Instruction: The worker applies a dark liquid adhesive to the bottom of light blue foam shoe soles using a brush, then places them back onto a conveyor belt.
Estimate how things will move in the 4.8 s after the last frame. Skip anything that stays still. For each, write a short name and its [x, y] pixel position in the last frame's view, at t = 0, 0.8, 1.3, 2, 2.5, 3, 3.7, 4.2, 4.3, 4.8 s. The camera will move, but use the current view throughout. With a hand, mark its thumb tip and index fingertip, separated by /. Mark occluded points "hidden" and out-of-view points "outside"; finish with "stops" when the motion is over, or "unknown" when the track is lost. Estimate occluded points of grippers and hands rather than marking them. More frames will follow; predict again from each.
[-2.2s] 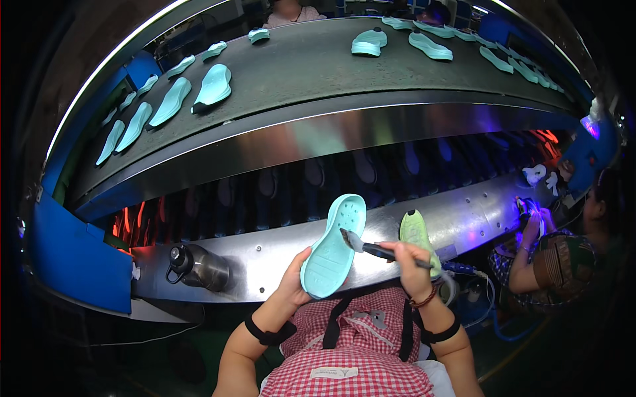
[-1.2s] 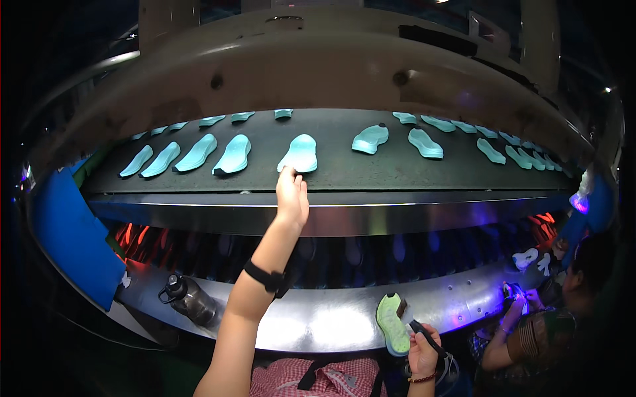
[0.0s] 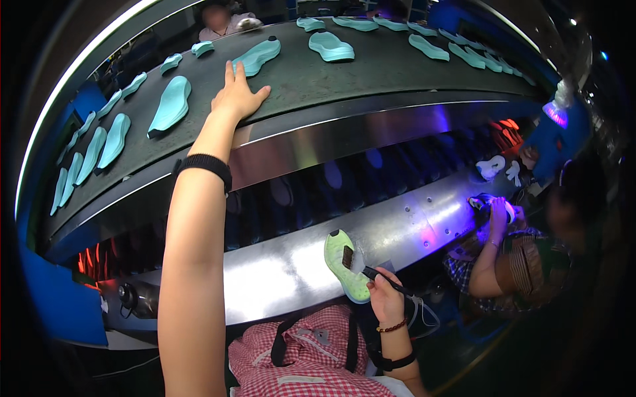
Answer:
light blue foam shoe sole: [255, 57] [243, 67] [205, 144] [253, 298] [256, 303] [246, 284] [230, 298] [186, 297] stops
black-handled glue brush: [372, 273] [370, 280] [363, 281] [299, 285] [277, 280] [259, 301] [259, 317] [266, 324] [264, 335] [267, 320]
left hand: [266, 89]/[234, 63] [246, 86]/[233, 75] [185, 153]/[183, 153] [225, 281]/[268, 279] [225, 281]/[268, 277] [220, 274]/[253, 262] [201, 275]/[243, 271] [159, 295]/[193, 270] [156, 293]/[189, 267] [156, 289]/[196, 262]
right hand: [379, 278]/[379, 270] [378, 284]/[376, 275] [369, 284]/[366, 273] [303, 288]/[300, 277] [275, 283]/[272, 274] [257, 305]/[250, 292] [260, 330]/[250, 318] [266, 338]/[254, 326] [269, 342]/[255, 332] [273, 331]/[263, 319]

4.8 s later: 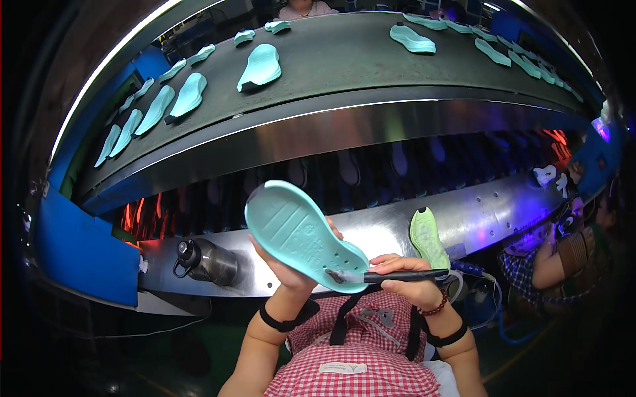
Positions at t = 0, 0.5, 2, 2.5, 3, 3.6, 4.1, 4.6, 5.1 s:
light blue foam shoe sole: [303, 239] [359, 230] [354, 270] [350, 263] [340, 243] [353, 222] [350, 218] [367, 211] [402, 251]
black-handled glue brush: [381, 277] [381, 282] [395, 268] [392, 272] [404, 296] [396, 271] [403, 276] [407, 272] [418, 296]
left hand: [250, 239]/[313, 210] [321, 248]/[351, 239] [315, 240]/[365, 241] [303, 235]/[355, 228] [284, 226]/[341, 207] [316, 247]/[356, 222] [315, 238]/[353, 218] [326, 233]/[359, 215] [374, 244]/[390, 243]
right hand: [383, 289]/[377, 275] [384, 295]/[375, 280] [387, 277]/[384, 265] [382, 288]/[379, 276] [397, 301]/[392, 288] [393, 279]/[387, 270] [397, 288]/[395, 273] [405, 287]/[399, 274] [415, 302]/[405, 295]

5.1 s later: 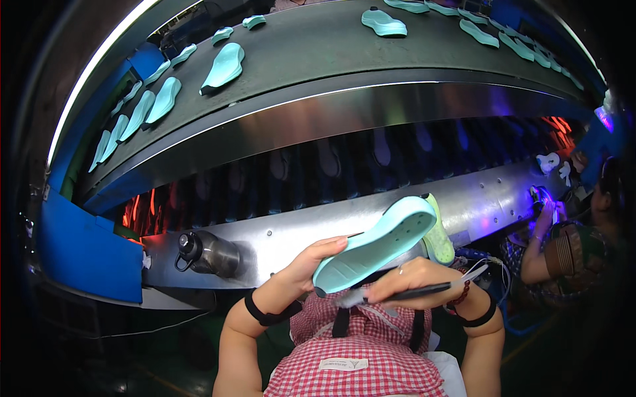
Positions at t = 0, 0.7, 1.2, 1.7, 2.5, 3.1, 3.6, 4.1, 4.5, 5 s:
light blue foam shoe sole: [376, 246] [373, 261] [361, 244] [365, 226] [354, 220] [352, 209] [290, 48] stops
black-handled glue brush: [389, 295] [408, 282] [409, 279] [384, 262] [373, 258] [446, 222] [465, 227] [458, 223] [460, 233] [456, 238]
left hand: [345, 239]/[366, 237] [352, 255]/[365, 253] [346, 243]/[358, 235] [341, 230]/[360, 222] [332, 221]/[356, 218] [326, 213]/[356, 204] [271, 59]/[305, 65] [419, 64]/[390, 35] [415, 56]/[385, 31] [410, 57]/[384, 29]
right hand: [385, 301]/[373, 293] [417, 288]/[399, 290] [414, 292]/[398, 278] [386, 267]/[380, 257] [376, 260]/[367, 246] [476, 220]/[456, 218] [490, 228]/[473, 225] [471, 226]/[463, 219] [463, 239]/[461, 229] [460, 243]/[457, 233]

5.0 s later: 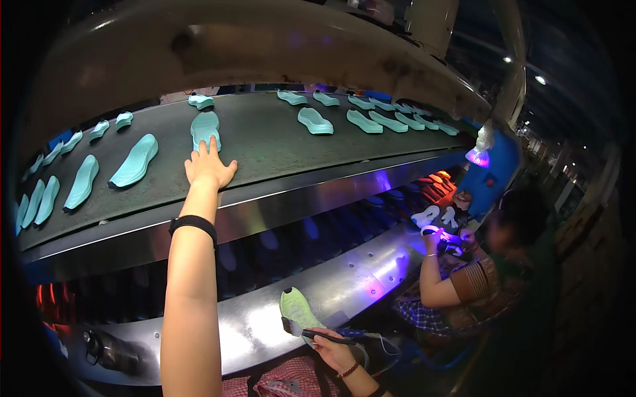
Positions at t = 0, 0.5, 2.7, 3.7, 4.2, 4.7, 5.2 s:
light blue foam shoe sole: [206, 131] [206, 172] [220, 354] [186, 337] [235, 331] [248, 355] [227, 349]
black-handled glue brush: [312, 334] [319, 322] [242, 353] [264, 367] [262, 367] [280, 377] [278, 367]
left hand: [232, 166]/[210, 137] [204, 186]/[193, 182] [187, 332]/[222, 324] [142, 330]/[186, 312] [209, 346]/[231, 333] [229, 352]/[249, 350] [196, 351]/[217, 348]
right hand: [317, 339]/[312, 329] [325, 325]/[321, 318] [246, 368]/[235, 359] [264, 377]/[251, 370] [268, 383]/[254, 372] [286, 383]/[270, 380] [294, 374]/[278, 369]

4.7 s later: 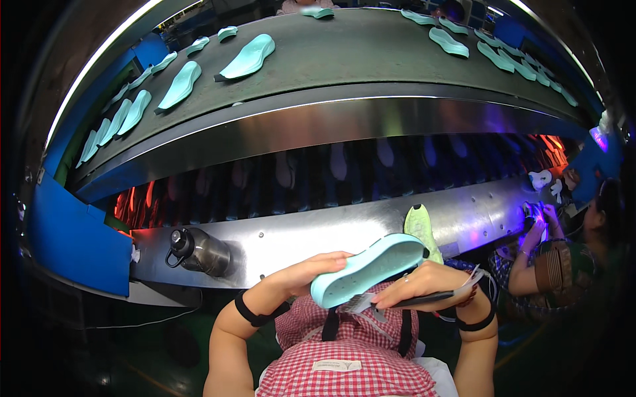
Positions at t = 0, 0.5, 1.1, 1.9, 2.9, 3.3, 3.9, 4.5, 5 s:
light blue foam shoe sole: [366, 270] [351, 259] [334, 251] [334, 245] [346, 213] [359, 209] [400, 254] [389, 258] [401, 243]
black-handled glue brush: [396, 301] [394, 289] [390, 276] [379, 302] [389, 278] [399, 270] [410, 292] [431, 282] [415, 262]
left hand: [343, 263]/[361, 264] [311, 257]/[333, 257] [293, 231]/[347, 229] [292, 230]/[352, 221] [316, 230]/[352, 212] [319, 224]/[358, 210] [373, 245]/[386, 246] [370, 253]/[380, 250] [377, 241]/[386, 237]
right hand: [398, 309]/[384, 303] [405, 300]/[394, 291] [393, 285]/[388, 271] [377, 304]/[370, 294] [391, 280]/[383, 269] [397, 282]/[388, 271] [411, 297]/[399, 290] [435, 284]/[420, 278] [413, 268]/[405, 260]

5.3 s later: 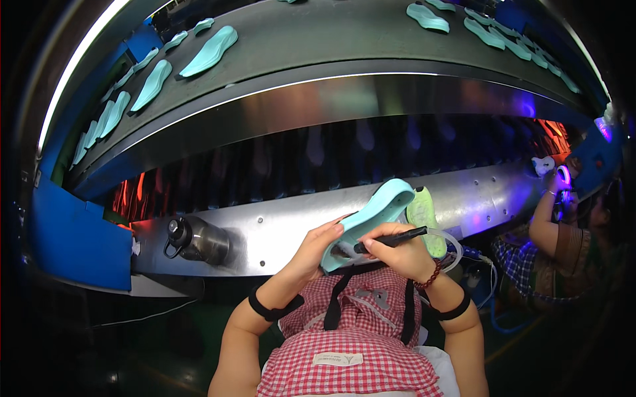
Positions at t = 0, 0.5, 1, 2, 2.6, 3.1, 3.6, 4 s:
light blue foam shoe sole: [368, 223] [367, 221] [364, 219] [357, 217] [359, 228] [352, 213] stops
black-handled glue brush: [378, 242] [374, 236] [387, 226] [396, 216] [376, 236] [392, 243] [403, 240] [428, 226]
left hand: [342, 227]/[356, 220] [343, 225]/[354, 216] [344, 226]/[352, 216] [334, 219]/[355, 215] [349, 229]/[361, 225] [324, 217]/[348, 214] stops
right hand: [368, 244]/[364, 244] [362, 237]/[363, 238] [378, 225]/[377, 225] [395, 220]/[392, 209] [367, 240]/[372, 219] [404, 240]/[387, 233] [406, 243]/[397, 234] [462, 218]/[438, 220]

